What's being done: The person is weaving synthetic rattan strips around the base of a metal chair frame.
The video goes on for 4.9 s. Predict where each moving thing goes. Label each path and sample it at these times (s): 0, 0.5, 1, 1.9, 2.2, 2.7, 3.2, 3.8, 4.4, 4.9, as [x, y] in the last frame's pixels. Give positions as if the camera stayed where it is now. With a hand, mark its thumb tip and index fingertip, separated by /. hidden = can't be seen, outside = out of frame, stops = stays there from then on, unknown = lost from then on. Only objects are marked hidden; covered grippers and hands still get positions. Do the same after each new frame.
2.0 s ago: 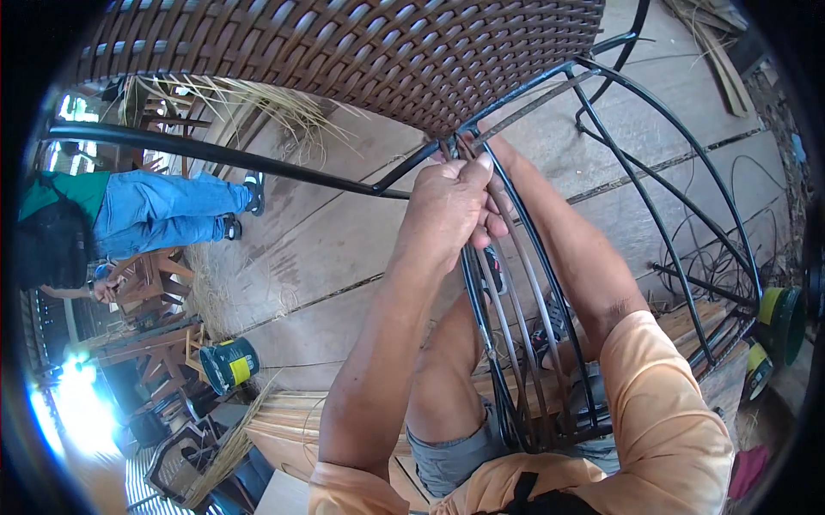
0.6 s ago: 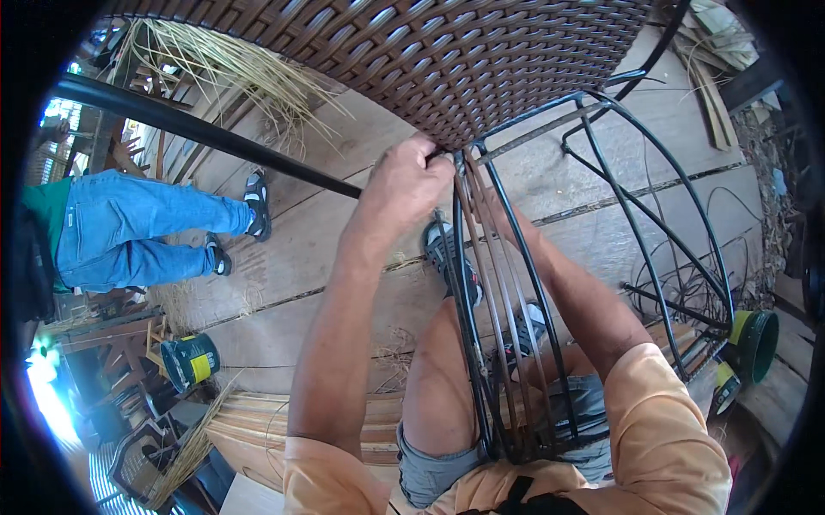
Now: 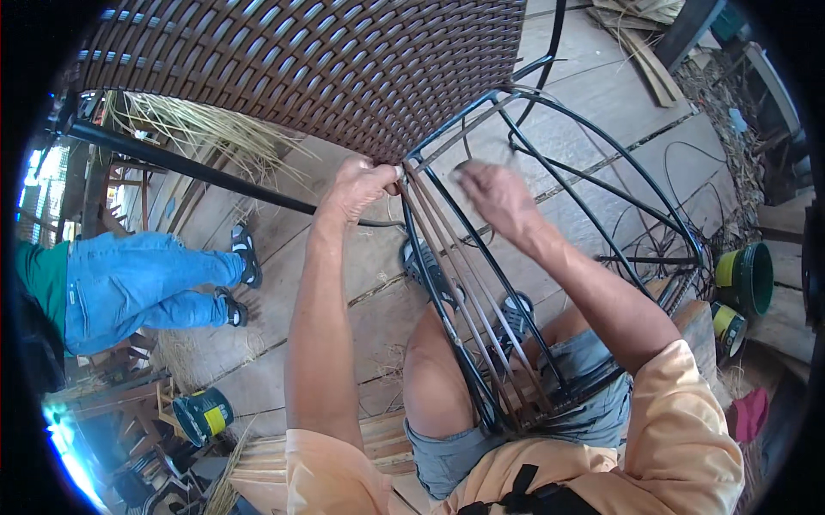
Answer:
black metal chair with woven backrest: [483, 174] [492, 174] [494, 178] [517, 194] [529, 223] [545, 279] [558, 272] [555, 267] [552, 274] [544, 286]
brown synthetic rattan strip: [445, 148] [431, 184] [448, 188] [466, 218] [446, 208] [449, 223] [462, 228] [467, 234] [459, 232] [453, 216]
left hand: [396, 170]/[398, 180] [392, 169]/[398, 175] [403, 163]/[400, 179] [423, 148]/[397, 163] [411, 150]/[379, 151] [505, 401]/[495, 386] [508, 413]/[481, 398] [538, 398]/[498, 383] [472, 401]/[455, 383] [513, 411]/[483, 407]
right hand: [457, 178]/[462, 181] [432, 196]/[429, 200] [461, 214]/[473, 237] [470, 252]/[471, 267] [460, 230]/[456, 252] [452, 221]/[451, 236] [474, 225]/[467, 237] [477, 226]/[471, 237] [464, 226]/[461, 241] [457, 203]/[454, 218]

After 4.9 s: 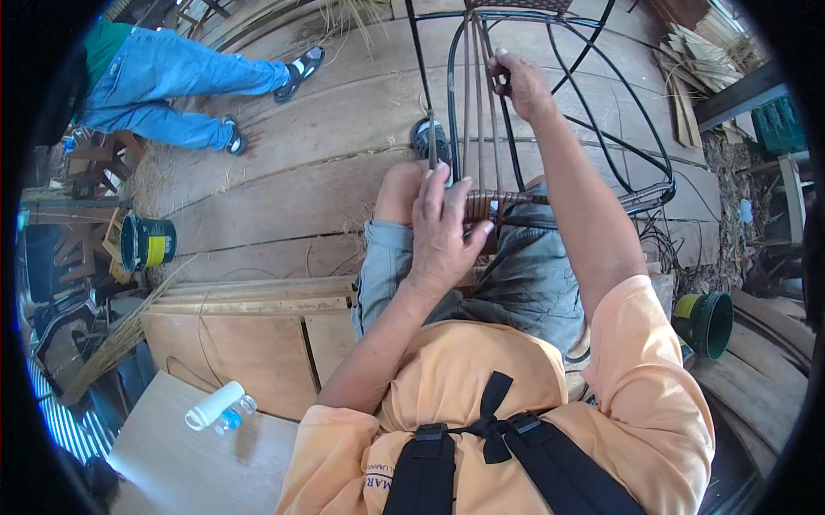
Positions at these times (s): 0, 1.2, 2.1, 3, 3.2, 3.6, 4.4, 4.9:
black metal chair with woven backrest: [548, 77] [533, 63] [538, 64] [539, 56] [545, 64] [539, 65] [543, 61] [548, 60]
left hand: [484, 225]/[468, 180] [483, 255]/[471, 216] [494, 259]/[466, 212] [486, 277]/[486, 267] [485, 277]/[487, 268] [482, 275]/[487, 269] [472, 264]/[478, 255] [452, 243]/[450, 224]

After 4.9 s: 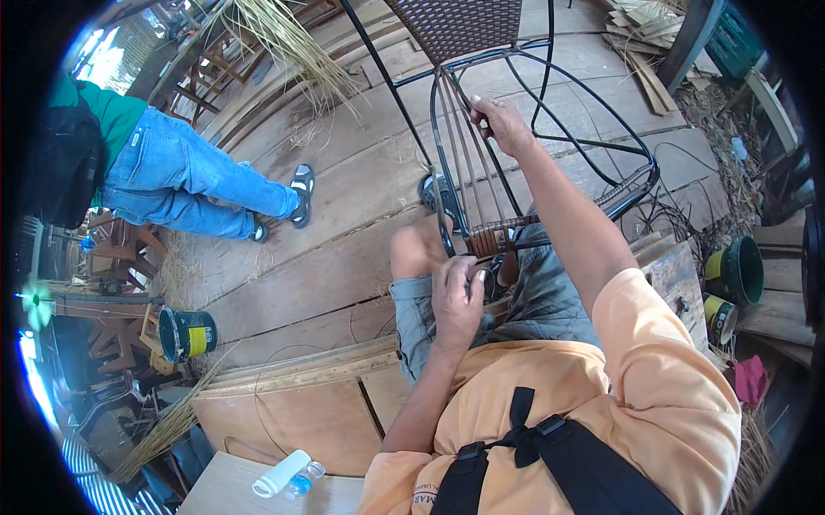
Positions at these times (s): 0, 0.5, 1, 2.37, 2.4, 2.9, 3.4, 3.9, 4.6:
black metal chair with woven backrest: [509, 93] [506, 95] [504, 95] [479, 48] [477, 47] [480, 49] [484, 50] stops
brown synthetic rattan strip: [469, 106] [464, 108] [463, 101] [485, 91] [485, 91] [482, 89] [484, 91] [462, 102] [551, 225]
left hand: [477, 276]/[471, 260] [507, 274]/[500, 247] [484, 269]/[468, 254] [457, 170]/[419, 150] [458, 169]/[420, 150] [465, 177]/[410, 145] [466, 175]/[427, 133] [473, 182]/[468, 161] [482, 185]/[475, 161]
right hand: [473, 99]/[474, 114] [466, 105]/[469, 120] [469, 109]/[469, 121] [499, 102]/[514, 112] [499, 101]/[514, 111] [495, 99]/[508, 105] [497, 101]/[509, 106] [468, 107]/[492, 115] [598, 210]/[594, 217]

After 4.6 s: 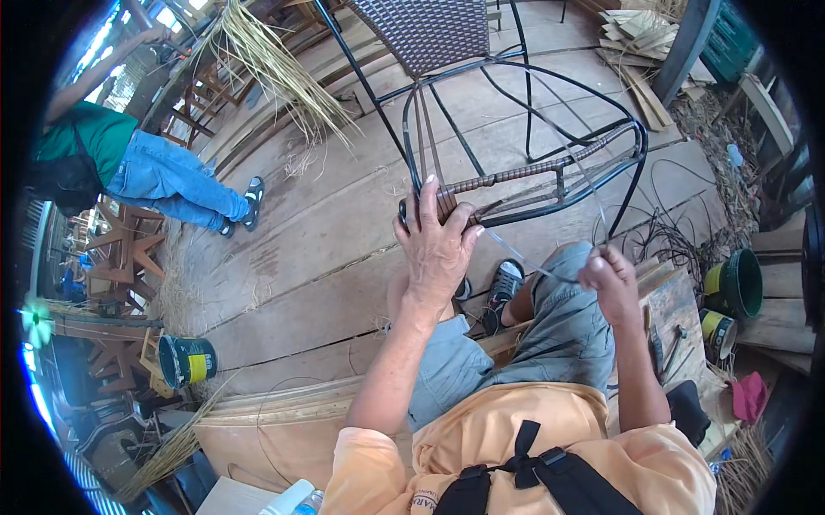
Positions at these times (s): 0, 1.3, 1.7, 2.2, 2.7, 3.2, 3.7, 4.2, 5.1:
black metal chair with woven backrest: [483, 93] [498, 101] [502, 103] [482, 103] [482, 103] [482, 103] [482, 103] [482, 103] [466, 104]
brown synthetic rattan strip: [548, 273] [512, 207] [501, 216] [523, 192] [535, 154] [529, 165] [486, 242] [531, 243] [529, 200]
left hand: [478, 234]/[470, 211] [473, 234]/[469, 211] [474, 227]/[469, 211] [493, 195]/[485, 187] [510, 160]/[504, 156] [500, 176]/[498, 173] [467, 256]/[475, 256] [477, 235]/[482, 228] [463, 227]/[484, 218]
right hand: [596, 256]/[592, 263] [532, 209]/[522, 207] [526, 205]/[506, 205] [499, 248]/[489, 247] [490, 237]/[481, 216] [472, 248]/[469, 242] [499, 268]/[501, 258] [563, 264]/[558, 247] [577, 192]/[575, 181]

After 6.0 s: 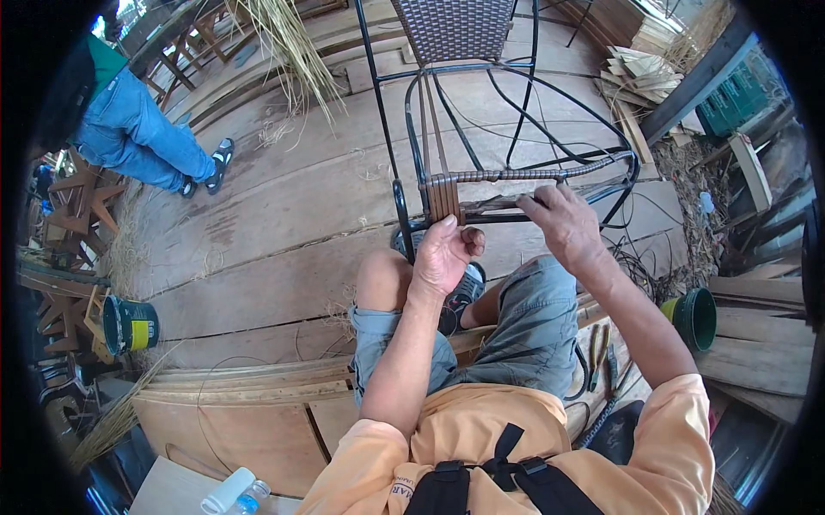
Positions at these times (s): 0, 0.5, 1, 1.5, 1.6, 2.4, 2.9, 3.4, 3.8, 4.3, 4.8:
black metal chair with woven backrest: [487, 100] [505, 160] [479, 186] [478, 189] [479, 188] [495, 165] [499, 154] [500, 136] stops
brown synthetic rattan strip: [500, 202] [491, 198] [488, 198] [496, 201] [490, 195] [507, 206] [514, 202] [505, 201] [509, 198] [544, 223] [506, 194]
left hand: [450, 214]/[468, 219] [435, 196]/[468, 200] [438, 195]/[464, 192] [440, 195]/[466, 186] [438, 197]/[464, 188] [447, 196]/[470, 194] [443, 198]/[471, 200] [456, 211]/[467, 203] [467, 222]/[470, 212] [470, 219]/[472, 213] [467, 220]/[470, 219]
right hand: [543, 216]/[530, 203] [519, 207]/[517, 199] [509, 220]/[524, 203] [505, 222]/[514, 202] [509, 229]/[511, 202] [508, 231]/[501, 224] [508, 236]/[498, 229] [538, 214]/[537, 202] [548, 197]/[546, 185] [557, 175]/[555, 191] [531, 195]/[504, 203]

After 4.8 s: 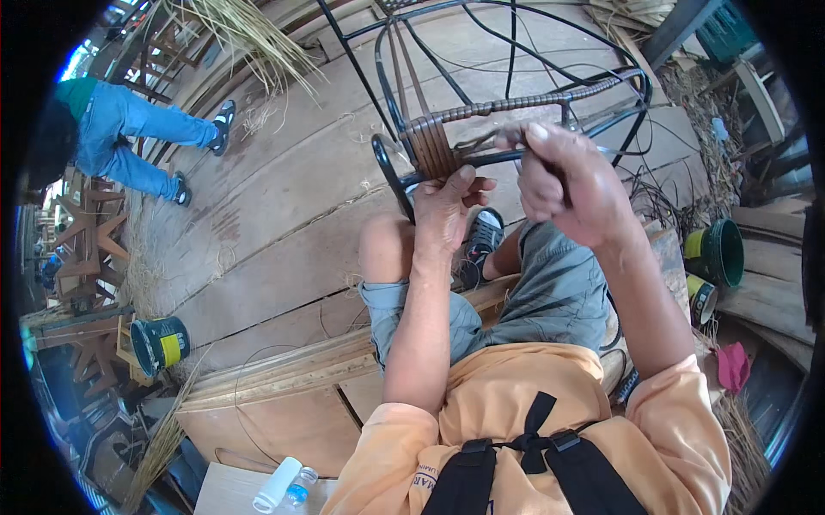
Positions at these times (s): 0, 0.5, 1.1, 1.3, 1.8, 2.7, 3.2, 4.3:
black metal chair with woven backrest: [480, 67] [473, 51] [452, 21] [460, 20] [460, 20] [480, 20] [476, 23] [475, 34]
brown synthetic rattan strip: [503, 133] [469, 191] [474, 185] [475, 179] [472, 187] [512, 141] [497, 156] [454, 194]
left hand: [467, 169]/[471, 168] [462, 166]/[468, 160] [462, 173]/[470, 167] [476, 196]/[462, 192] [461, 188]/[451, 164] [462, 167]/[460, 158] [468, 167]/[457, 164] [457, 206]/[449, 194]
right hand: [533, 130]/[502, 144] [489, 249]/[479, 226] [480, 216]/[475, 211] [483, 214]/[478, 209] [479, 219]/[478, 213] [520, 153]/[538, 157] [505, 179]/[497, 153] [455, 218]/[461, 234]

